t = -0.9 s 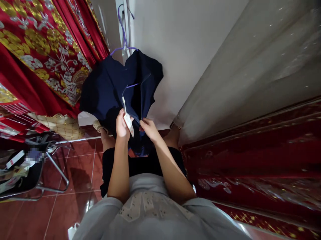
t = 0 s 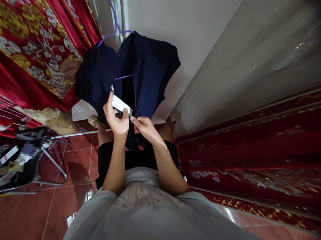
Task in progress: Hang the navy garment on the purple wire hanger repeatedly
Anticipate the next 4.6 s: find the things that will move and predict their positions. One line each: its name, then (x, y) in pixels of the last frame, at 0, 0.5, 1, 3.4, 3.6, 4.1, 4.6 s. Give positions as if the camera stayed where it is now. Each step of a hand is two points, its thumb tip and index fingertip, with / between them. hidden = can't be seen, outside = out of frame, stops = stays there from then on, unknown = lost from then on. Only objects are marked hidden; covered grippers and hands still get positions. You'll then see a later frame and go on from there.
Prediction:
navy garment: (128, 80) (128, 82) (128, 82) (127, 117) (127, 116) (132, 108) hidden
left hand: (126, 110)/(113, 95) (134, 117)/(134, 111) (135, 122)/(137, 119) (123, 84)/(122, 87) (128, 84)/(129, 88) (106, 117)/(101, 122) unknown
right hand: (129, 116)/(135, 129) (135, 116)/(135, 122) (135, 119)/(135, 124) (123, 114)/(121, 106) (125, 100)/(126, 102) (135, 74)/(140, 77) unknown

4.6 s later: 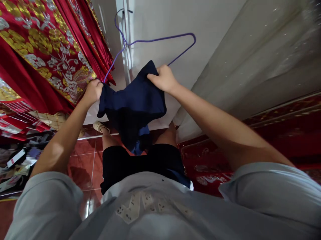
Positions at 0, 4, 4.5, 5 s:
navy garment: hidden (131, 85) (126, 91) (134, 90)
purple wire hanger: (138, 55) (123, 38) (132, 53) (132, 53)

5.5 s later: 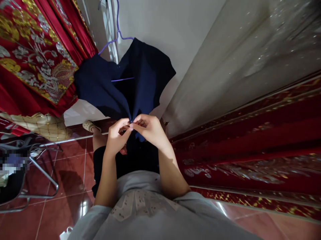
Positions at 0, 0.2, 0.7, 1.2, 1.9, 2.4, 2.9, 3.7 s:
navy garment: (128, 87) (125, 88) (121, 88) (127, 93) (125, 94) (119, 86) (128, 93) (129, 118)
left hand: (134, 128)/(132, 123) (133, 128)/(132, 124) (134, 131)/(134, 131) (130, 80)/(129, 71) (131, 58)/(126, 61) (89, 37)/(89, 45) unknown
right hand: (130, 125)/(133, 126) (134, 123)/(132, 125) (134, 68)/(137, 74) (136, 54)/(138, 58) (130, 57)/(136, 65) (130, 91)/(132, 94) (134, 102)/(134, 104) (125, 105)/(125, 103)

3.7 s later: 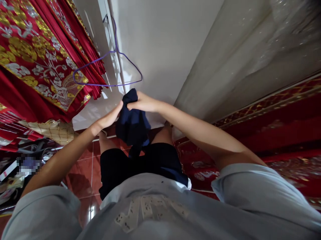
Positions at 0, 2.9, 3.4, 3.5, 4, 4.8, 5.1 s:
navy garment: (132, 121) (105, 127) (121, 91) (124, 92) (132, 97) (127, 95) (128, 94)
purple wire hanger: (111, 68) (102, 95) (101, 44) (105, 48) (119, 61) stops
left hand: (126, 103)/(129, 110) (109, 95)/(106, 103) (66, 56)/(69, 51) (94, 77)/(96, 64) (129, 120)/(127, 126) (135, 126)/(134, 127) (135, 126)/(136, 128)
right hand: (128, 108)/(128, 107) (127, 98)/(129, 91) (147, 30)/(138, 43) unknown

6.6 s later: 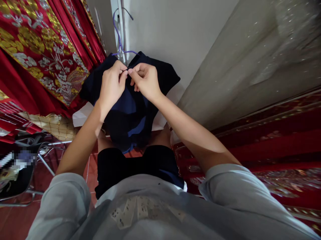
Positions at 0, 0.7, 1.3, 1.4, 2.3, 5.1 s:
navy garment: (130, 100) (130, 98) (136, 103) (137, 119) (132, 110) (121, 103)
purple wire hanger: (122, 55) (122, 55) (122, 55) (122, 55) (122, 55) (133, 68)
left hand: (128, 70)/(123, 72) (106, 58)/(105, 59) (113, 102)/(114, 109) (125, 103)/(125, 106) (94, 106)/(96, 106) (97, 92)/(112, 98)
right hand: (126, 68)/(131, 77) (129, 94)/(131, 97) (132, 119)/(133, 114) (129, 125)/(127, 113) (149, 82)/(156, 83) (141, 96)/(152, 72)

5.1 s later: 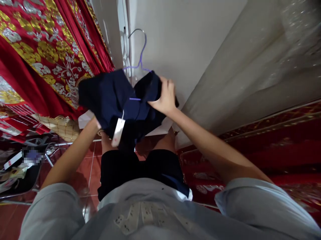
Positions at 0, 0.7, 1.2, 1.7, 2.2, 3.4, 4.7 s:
navy garment: (125, 107) (132, 102) (136, 99) (138, 95) (135, 95) (135, 99) (139, 102)
purple wire hanger: (137, 73) (133, 67) stops
left hand: (103, 96)/(116, 101) (121, 119)/(118, 118) (118, 125)/(109, 120) (142, 132)/(142, 127) (139, 129)/(138, 126) (144, 121)/(145, 118) (113, 103)/(109, 106)
right hand: (145, 99)/(156, 77) (147, 95)/(156, 77) (142, 133)/(145, 140) (138, 131)/(143, 133) (140, 126)/(140, 129) (144, 65)/(144, 72) (142, 108)/(142, 110)

